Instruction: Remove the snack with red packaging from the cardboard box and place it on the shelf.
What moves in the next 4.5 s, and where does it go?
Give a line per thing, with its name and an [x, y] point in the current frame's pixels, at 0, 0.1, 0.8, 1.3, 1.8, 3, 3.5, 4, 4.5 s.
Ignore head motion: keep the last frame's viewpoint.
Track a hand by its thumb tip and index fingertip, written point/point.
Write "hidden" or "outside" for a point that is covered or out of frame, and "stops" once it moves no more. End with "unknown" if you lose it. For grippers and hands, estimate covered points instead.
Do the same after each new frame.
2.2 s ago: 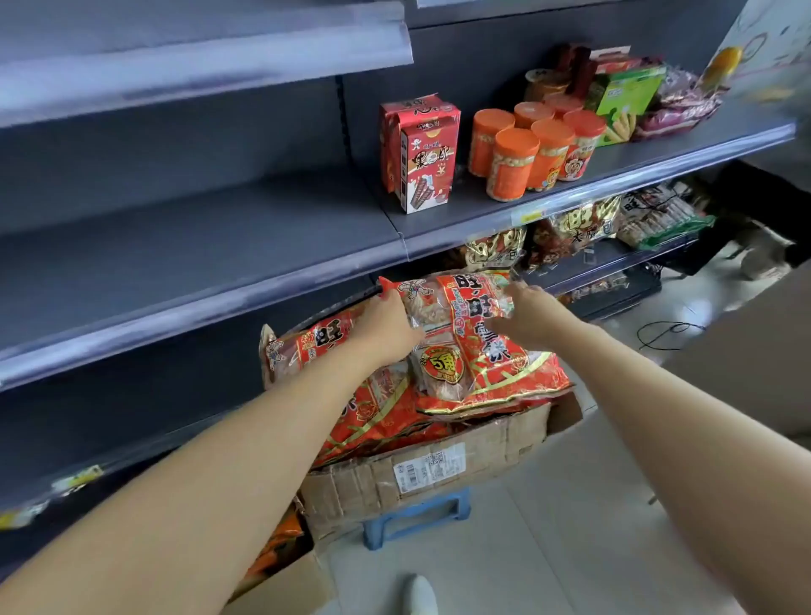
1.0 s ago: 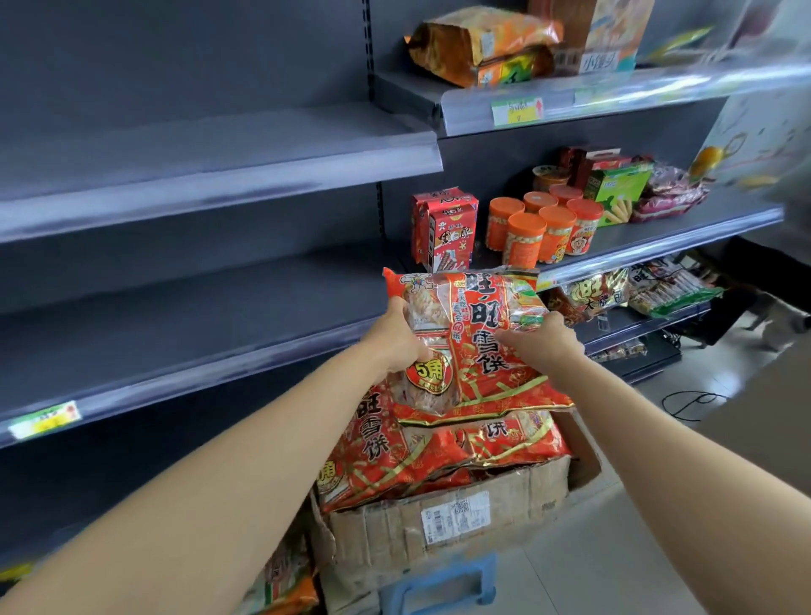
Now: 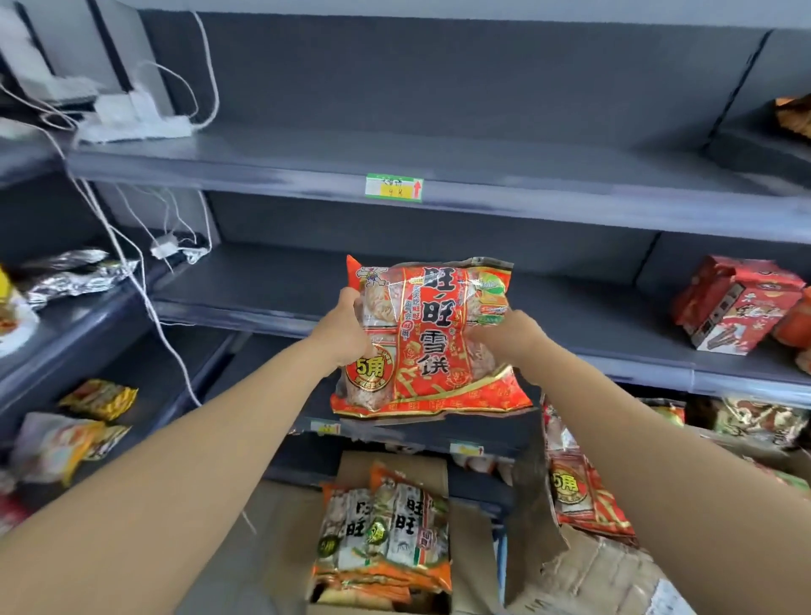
red rice cracker bag: [428, 339] [411, 332] [314, 300] [266, 261] [271, 248] [273, 230] [265, 228] stops
left hand: [374, 351]/[365, 305] [360, 344]/[349, 301] [250, 311]/[251, 275] [209, 263]/[207, 235] [219, 252]/[219, 225] [228, 233]/[227, 215] [222, 237]/[221, 218] [280, 257]/[296, 246] [585, 351]/[606, 343]
right hand: [466, 326]/[476, 327] [444, 320]/[453, 319] [319, 290]/[332, 289] [263, 259]/[297, 247] [264, 257]/[293, 243] [265, 245]/[275, 229] [257, 246]/[269, 226] [310, 271]/[319, 258] [650, 387]/[665, 371]

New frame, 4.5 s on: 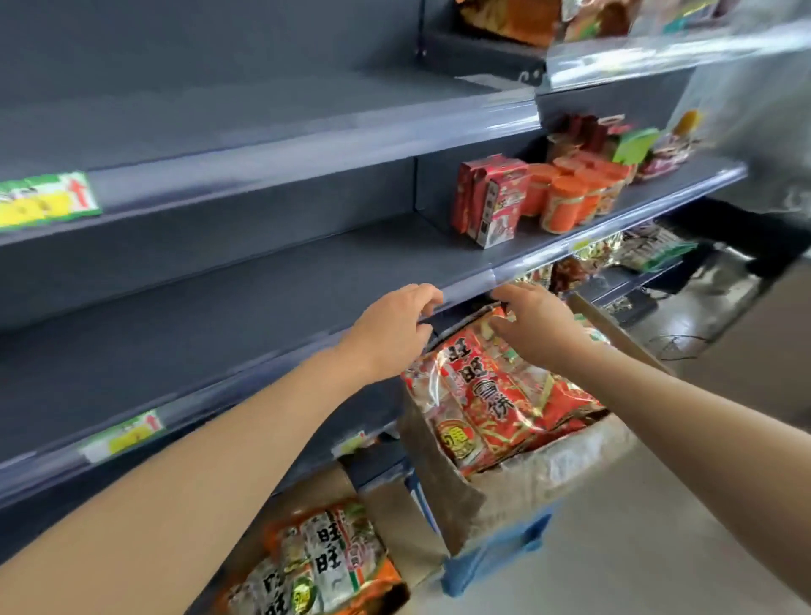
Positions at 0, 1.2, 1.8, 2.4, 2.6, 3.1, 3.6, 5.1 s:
red rice cracker bag: [479, 391] [474, 394] [496, 350] [273, 342] [125, 375] outside outside hidden
left hand: [426, 317]/[439, 296] [433, 401]/[415, 393] [475, 350]/[451, 367] [208, 372]/[198, 371] outside outside outside [487, 361]/[481, 351]
right hand: [492, 318]/[493, 294] [511, 370]/[529, 372] [548, 315]/[542, 309] [323, 319]/[320, 310] [167, 350]/[176, 336] outside outside [527, 341]/[532, 332]

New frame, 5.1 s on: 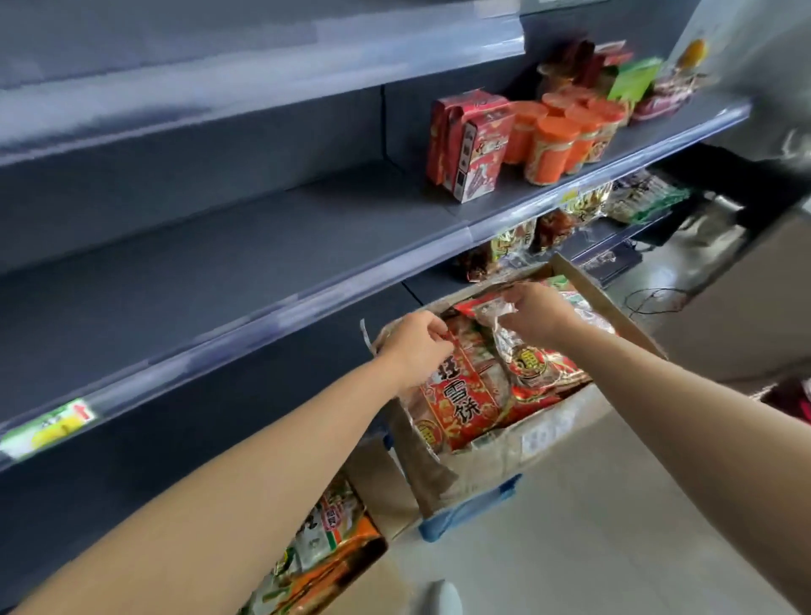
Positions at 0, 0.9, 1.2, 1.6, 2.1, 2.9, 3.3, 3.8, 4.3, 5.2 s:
red rice cracker bag: [539, 340] [541, 334] [537, 323] [374, 271] [25, 305] outside outside [15, 259] stops
left hand: [452, 339]/[447, 327] [520, 336]/[490, 325] [495, 324]/[487, 316] [298, 294]/[302, 291] outside outside outside [2, 299]/[10, 283] [407, 338]/[408, 328] [427, 391]/[427, 390]
right hand: [499, 314]/[505, 303] [559, 307]/[581, 325] [566, 293]/[587, 309] [411, 232]/[432, 234] [75, 276]/[77, 258] [49, 254]/[40, 228] outside/[14, 236] [100, 285]/[114, 255] [459, 310]/[466, 292] [485, 359]/[499, 343]

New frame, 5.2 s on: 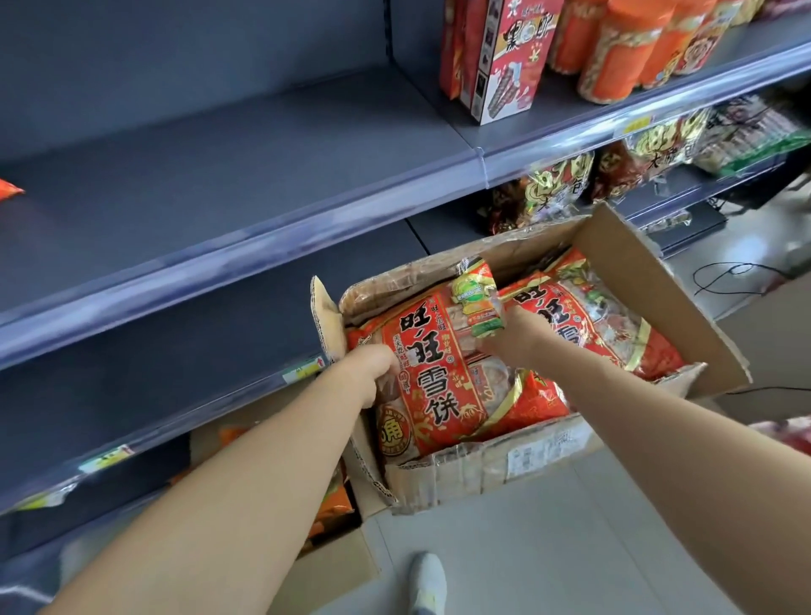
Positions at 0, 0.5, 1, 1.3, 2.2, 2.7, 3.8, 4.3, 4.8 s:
red rice cracker bag: [437, 368] [458, 360] [343, 200] outside outside outside hidden hidden hidden
left hand: [397, 374]/[398, 373] [429, 360]/[412, 350] [299, 223]/[278, 186] outside outside outside [408, 295]/[420, 283] [535, 354]/[495, 348] [534, 340]/[504, 342]
right hand: [478, 342]/[504, 321] [504, 338]/[516, 324] [470, 175]/[495, 123] [112, 169]/[145, 124] outside outside [497, 275]/[505, 279] [597, 327]/[607, 320] [567, 314]/[595, 316]

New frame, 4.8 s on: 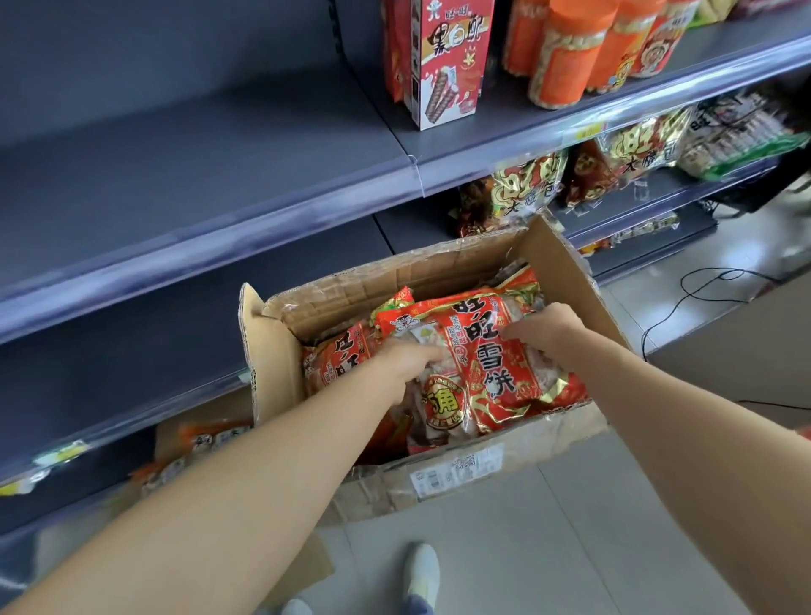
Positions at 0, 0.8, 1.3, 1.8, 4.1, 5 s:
red rice cracker bag: [479, 361] [111, 126] outside outside outside outside
red rice cracker bag: [348, 361] [348, 361] hidden hidden [384, 382] [323, 230]
left hand: [452, 357]/[430, 357] [24, 145]/outside outside outside [326, 358]/[322, 381] [201, 234]/[171, 243]
right hand: [493, 330]/[527, 332] [142, 145]/[198, 61] [21, 128]/[53, 47] outside/[26, 21] [401, 337]/[400, 333] [297, 163]/[328, 124]

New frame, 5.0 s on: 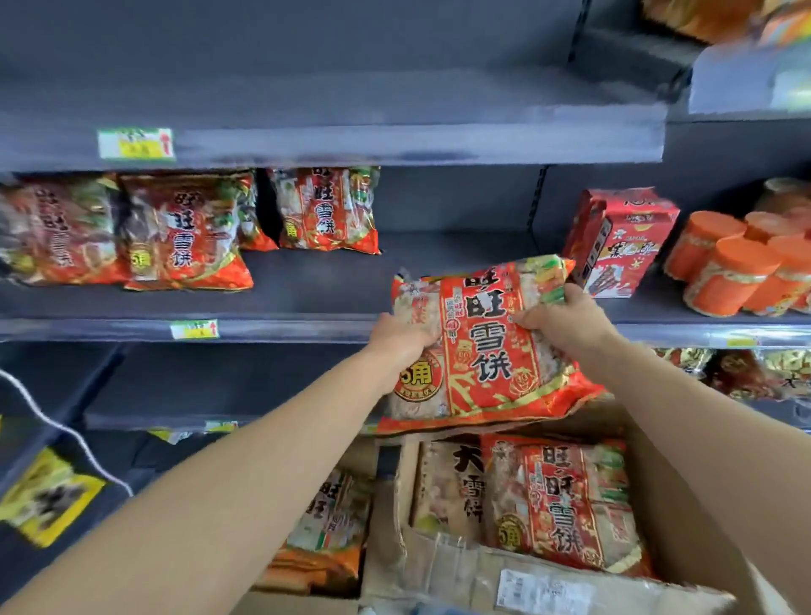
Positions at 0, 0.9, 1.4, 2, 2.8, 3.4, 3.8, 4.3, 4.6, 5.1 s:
red rice cracker bag: [484, 345] [348, 234] [345, 232] [315, 217] stops
red rice cracker bag: [560, 505] [560, 505] [560, 505] [560, 505] [535, 512] [536, 434] [480, 285] [462, 241] [460, 227] [455, 224]
left hand: [435, 332]/[410, 328] [277, 226]/[273, 207] [280, 224]/[265, 210] [494, 376]/[493, 365] [541, 493]/[517, 486] [539, 435]/[529, 425] [468, 300]/[458, 272] [420, 226]/[413, 207] [419, 215]/[412, 193] [416, 219]/[403, 195]
right hand: [515, 315]/[535, 295] [340, 235]/[371, 203] [349, 241]/[373, 223] [539, 383]/[548, 388] [595, 503]/[605, 510] [616, 435]/[632, 427] [541, 298]/[588, 272] [496, 235]/[523, 220] [483, 211]/[504, 198] [477, 223]/[493, 199]

